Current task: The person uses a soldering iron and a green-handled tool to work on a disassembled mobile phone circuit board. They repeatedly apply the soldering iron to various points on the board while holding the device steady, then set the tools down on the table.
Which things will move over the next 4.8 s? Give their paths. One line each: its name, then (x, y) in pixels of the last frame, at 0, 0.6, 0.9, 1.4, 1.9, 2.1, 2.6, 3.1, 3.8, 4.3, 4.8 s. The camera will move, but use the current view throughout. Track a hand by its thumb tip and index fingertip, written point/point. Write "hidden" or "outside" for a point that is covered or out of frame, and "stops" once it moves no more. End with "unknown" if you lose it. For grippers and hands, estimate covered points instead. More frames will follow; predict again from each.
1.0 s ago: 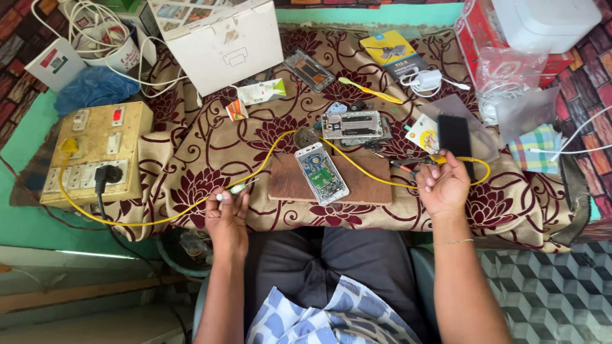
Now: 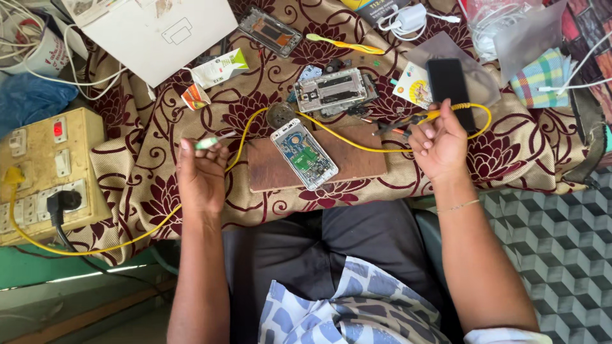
yellow soldering iron: (421, 118) (384, 129) (387, 125) (386, 122) (385, 123) (386, 121) (394, 122) stops
green-handled screwdriver: (210, 142) (251, 150) (248, 151) outside outside (257, 157) hidden hidden hidden hidden hidden
left hand: (183, 141)/(199, 149) (239, 145)/(233, 151) (233, 142)/(228, 153) (246, 293)/(256, 296) (288, 330)/(306, 321) (261, 174)/(264, 150) (267, 145)/(279, 120) (278, 168)/(287, 130) (286, 183)/(278, 145) (285, 180)/(278, 147) (275, 178)/(275, 144)
right hand: (451, 95)/(433, 105) (412, 100)/(395, 115) (419, 95)/(395, 109) (419, 95)/(395, 107) (421, 98)/(397, 108) (421, 97)/(396, 108) (427, 98)/(402, 108) (428, 99)/(403, 109) (427, 103)/(403, 112) stops

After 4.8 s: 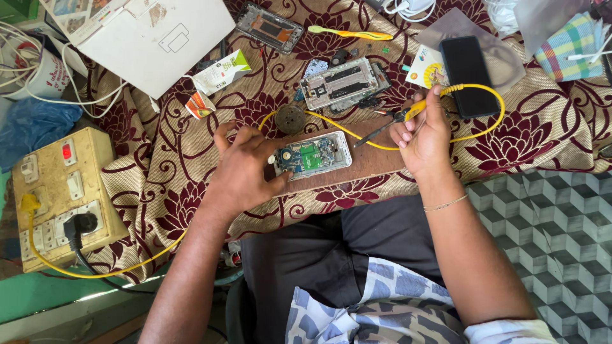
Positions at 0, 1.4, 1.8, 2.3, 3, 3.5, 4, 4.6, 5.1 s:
green-handled screwdriver: hidden (262, 141) (261, 142) (269, 80) (291, 73) (283, 77) (276, 81) (286, 72) (306, 60)
left hand: (287, 179)/(284, 144) (282, 137)/(270, 142) (264, 132)/(266, 137) (258, 96)/(270, 92) (302, 103)/(296, 88) (301, 105)/(291, 98) (296, 102)/(285, 100) (303, 106)/(295, 93) (330, 113)/(314, 71)
right hand: (443, 85)/(418, 97) (442, 88)/(418, 101) (442, 88)/(418, 102) (454, 81)/(428, 92) stops

